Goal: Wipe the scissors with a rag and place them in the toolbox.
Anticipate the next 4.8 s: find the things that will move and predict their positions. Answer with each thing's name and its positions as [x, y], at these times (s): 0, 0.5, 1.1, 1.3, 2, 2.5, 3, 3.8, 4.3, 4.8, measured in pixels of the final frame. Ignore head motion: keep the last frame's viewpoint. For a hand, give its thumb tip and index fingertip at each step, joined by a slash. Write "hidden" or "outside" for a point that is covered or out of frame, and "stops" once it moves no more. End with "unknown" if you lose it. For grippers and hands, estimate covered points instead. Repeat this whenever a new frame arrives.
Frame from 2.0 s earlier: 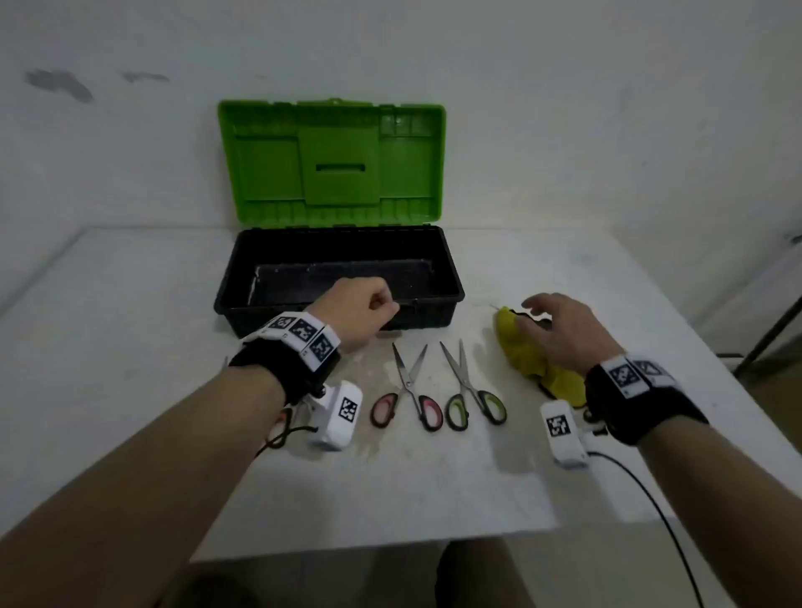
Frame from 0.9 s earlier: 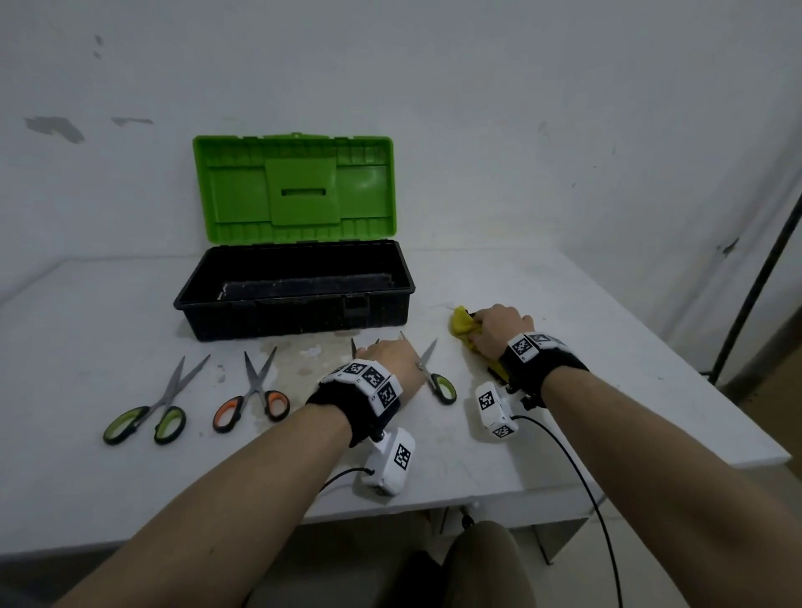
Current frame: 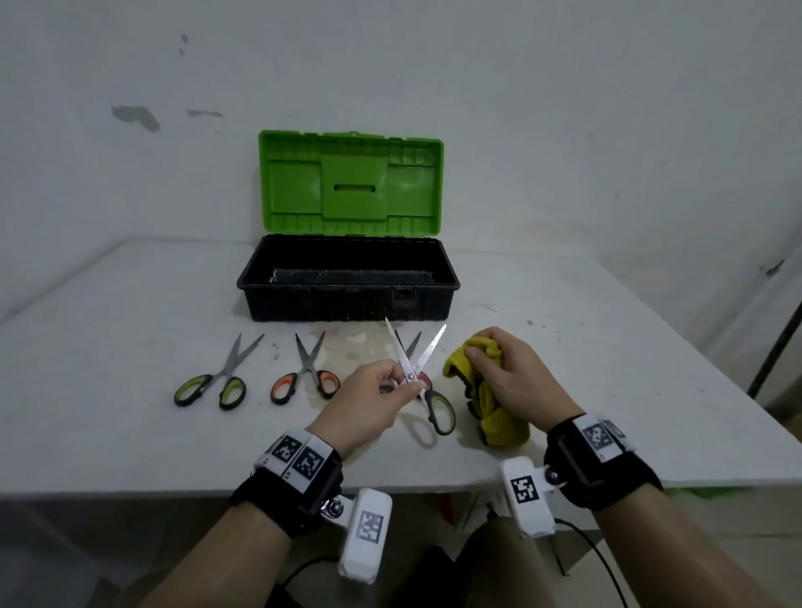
green-handled scissors: [416, 381] [424, 378] [426, 376] [432, 382] [430, 388] [437, 396] [437, 393] [429, 403] stops
yellow rag: [486, 394] [477, 395] [472, 385] [497, 362] [497, 371] [488, 396] [481, 414] [503, 405] [483, 399] [467, 411]
left hand: [421, 377]/[403, 395] [424, 374]/[412, 390] [431, 377]/[414, 389] [437, 378]/[418, 394] [436, 387]/[418, 400] [445, 396]/[422, 404] [444, 397]/[421, 404] [437, 401]/[418, 414] [432, 386]/[432, 401] [437, 404]/[424, 421]
right hand: [470, 349]/[471, 354] [456, 368]/[450, 354] [447, 351]/[442, 342] [488, 320]/[487, 316] [488, 331]/[487, 326] [463, 348]/[465, 343] [456, 370]/[457, 363] [486, 352]/[487, 347] [461, 370]/[447, 360] [437, 395]/[429, 386]

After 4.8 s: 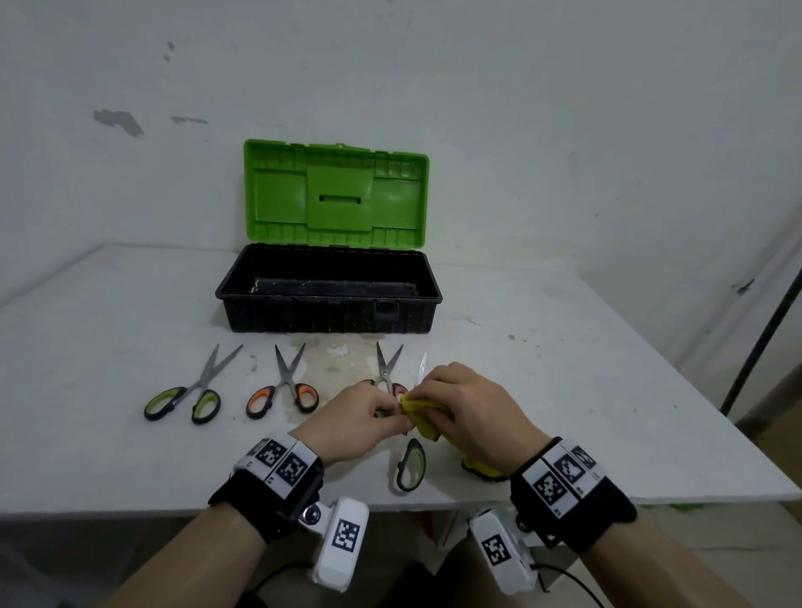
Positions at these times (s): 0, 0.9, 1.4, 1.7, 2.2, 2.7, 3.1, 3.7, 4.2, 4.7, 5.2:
green-handled scissors: [411, 419] [415, 420] [419, 421] [418, 424] [415, 421] [414, 410] [412, 407] [411, 425] [417, 399] [419, 385] [411, 380]
yellow rag: [444, 427] [457, 406] [448, 406] [451, 437] [458, 438] [456, 451] [464, 455] [446, 443] [471, 437] stops
left hand: [415, 420]/[402, 437] [421, 418]/[408, 438] [426, 419]/[407, 440] [418, 416]/[414, 435] [403, 384]/[399, 408] [412, 392]/[411, 423] [393, 393]/[403, 400] [396, 402]/[404, 391] [394, 399]/[411, 397] [420, 401]/[439, 394] [413, 377]/[412, 392]
right hand: [415, 411]/[407, 401] [436, 350]/[433, 350] [429, 349]/[429, 350] [421, 381]/[419, 385] [426, 376]/[424, 377] [419, 400]/[412, 401] [426, 408]/[420, 404] [419, 401]/[413, 397] [445, 380]/[442, 377] [437, 382]/[433, 377] [453, 369]/[453, 370]

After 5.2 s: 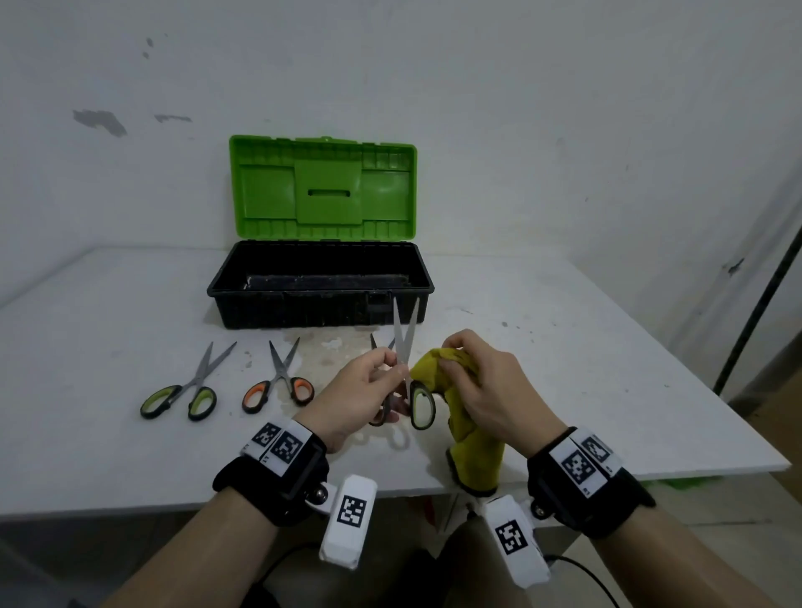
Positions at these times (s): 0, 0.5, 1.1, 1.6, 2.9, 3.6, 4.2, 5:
green-handled scissors: [403, 369] [398, 382] [402, 396] [407, 390] [411, 395] [410, 400] [408, 401] [404, 405]
yellow rag: [464, 420] [472, 414] [471, 416] [476, 423] [464, 430] [480, 414] [474, 419] [486, 423]
left hand: [405, 366]/[405, 381] [400, 386]/[388, 391] [401, 403]/[400, 391] [409, 389]/[395, 399] [415, 388]/[398, 403] [410, 396]/[394, 410] [411, 399]/[394, 411] [399, 399]/[393, 407]
right hand: [444, 357]/[444, 357] [460, 353]/[444, 340] [452, 359]/[445, 352] [453, 360]/[446, 366] [428, 375]/[427, 375] [456, 345]/[460, 352] [450, 350]/[453, 356] [449, 362]/[444, 354]

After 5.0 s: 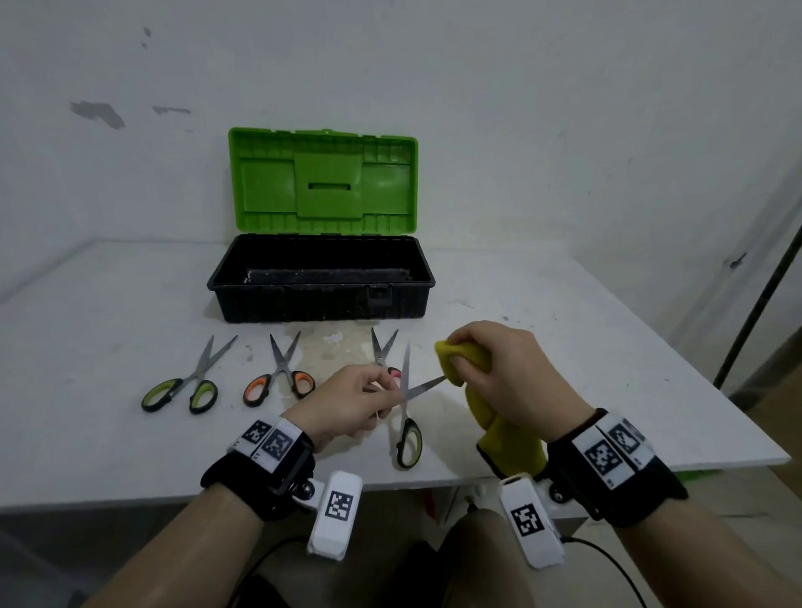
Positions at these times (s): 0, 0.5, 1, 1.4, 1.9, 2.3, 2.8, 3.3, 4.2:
green-handled scissors: [405, 399] [404, 407] [407, 408] [410, 408] [417, 413] [417, 408] [408, 395] [409, 390] [399, 395]
yellow rag: [487, 416] [453, 433] [456, 442] [460, 402] [460, 402] [452, 434] [453, 446] [456, 458] [445, 449]
left hand: [400, 393]/[394, 400] [405, 400]/[409, 415] [406, 398]/[411, 416] [407, 402]/[416, 416] [413, 406]/[421, 419] [419, 403]/[422, 420] [399, 382]/[409, 402] [399, 378]/[407, 398] [385, 381]/[400, 369]
right hand: [450, 356]/[446, 347] [409, 399]/[401, 392] [409, 395]/[402, 390] [429, 342]/[429, 343] [431, 331]/[434, 335] [418, 366]/[416, 369] [408, 383]/[408, 382] [408, 391]/[403, 391] [410, 384]/[408, 383]

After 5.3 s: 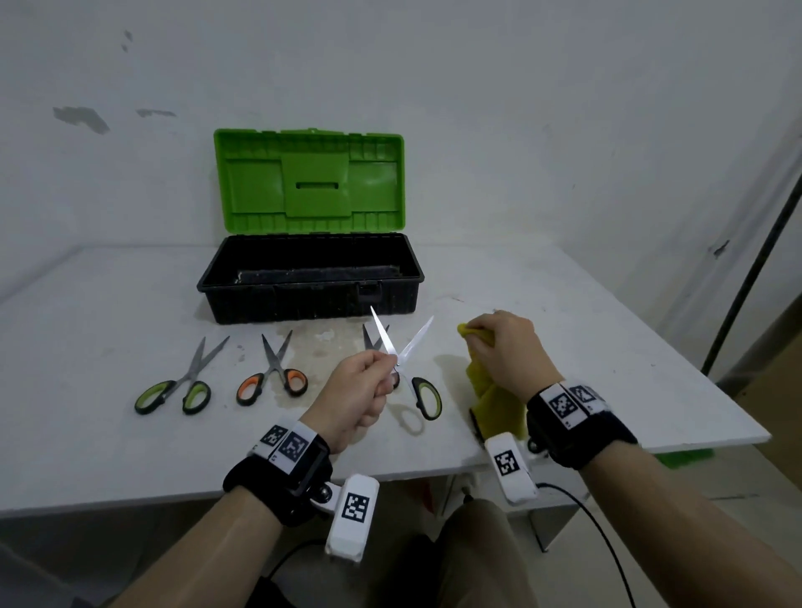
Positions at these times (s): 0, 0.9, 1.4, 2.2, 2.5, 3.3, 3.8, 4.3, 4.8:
green-handled scissors: [399, 364] [418, 322] [398, 312] [380, 234] [375, 263] hidden hidden hidden hidden
yellow rag: [490, 390] [474, 367] [474, 367] [474, 367] [474, 367] [474, 367] [474, 367] [477, 362] [458, 347]
left hand: [390, 356]/[393, 372] [403, 324]/[409, 334] [388, 334]/[394, 337] [265, 237]/[262, 232] [219, 256]/[209, 249] [212, 273]/[210, 269] [334, 304]/[334, 300] [363, 367]/[354, 368] [353, 349]/[358, 355]
right hand: [467, 334]/[464, 331] [437, 337]/[434, 350] [409, 324]/[407, 328] [373, 252]/[395, 259] [365, 272]/[389, 267] [376, 275]/[390, 272] [457, 316]/[463, 312] [464, 340]/[485, 336] [460, 309]/[461, 316]

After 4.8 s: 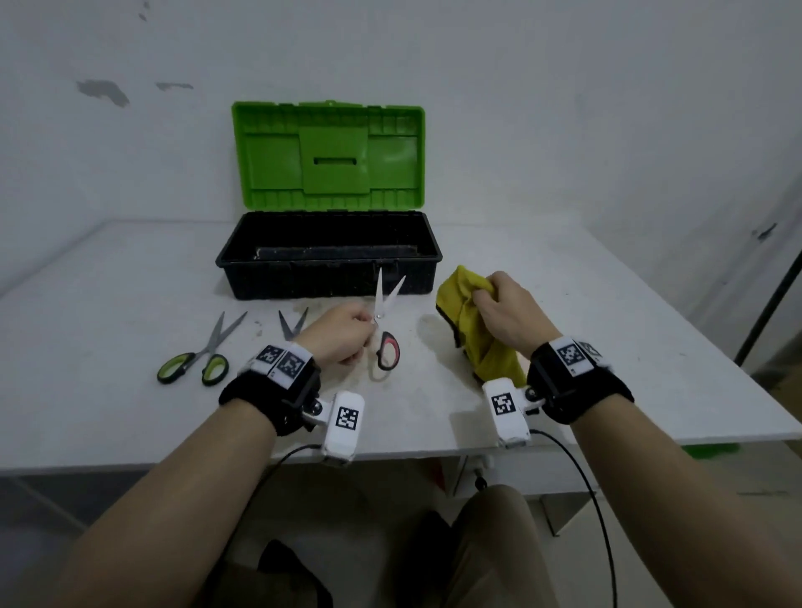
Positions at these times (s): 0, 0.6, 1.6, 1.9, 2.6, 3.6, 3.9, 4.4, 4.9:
red-handled scissors: [378, 320] [373, 343] [386, 360] [390, 357] [387, 369] [390, 371] [384, 371] [394, 379] [390, 370]
yellow rag: [474, 327] [431, 359] [438, 343] [416, 383] [439, 367] [414, 373] [413, 401] [410, 386] [415, 407]
left hand: [368, 327]/[372, 333] [373, 344]/[359, 358] [382, 358]/[377, 376] [388, 355]/[380, 372] [384, 367]/[379, 384] [388, 373]/[372, 388] [385, 374]/[372, 388] [394, 382]/[382, 396] [377, 360]/[380, 382]
right hand: [478, 289]/[479, 296] [427, 302]/[419, 301] [433, 293]/[432, 291] [399, 339]/[395, 335] [427, 310]/[427, 308] [394, 327]/[389, 327] [385, 354]/[379, 353] [391, 328]/[391, 333] [385, 357]/[384, 356]

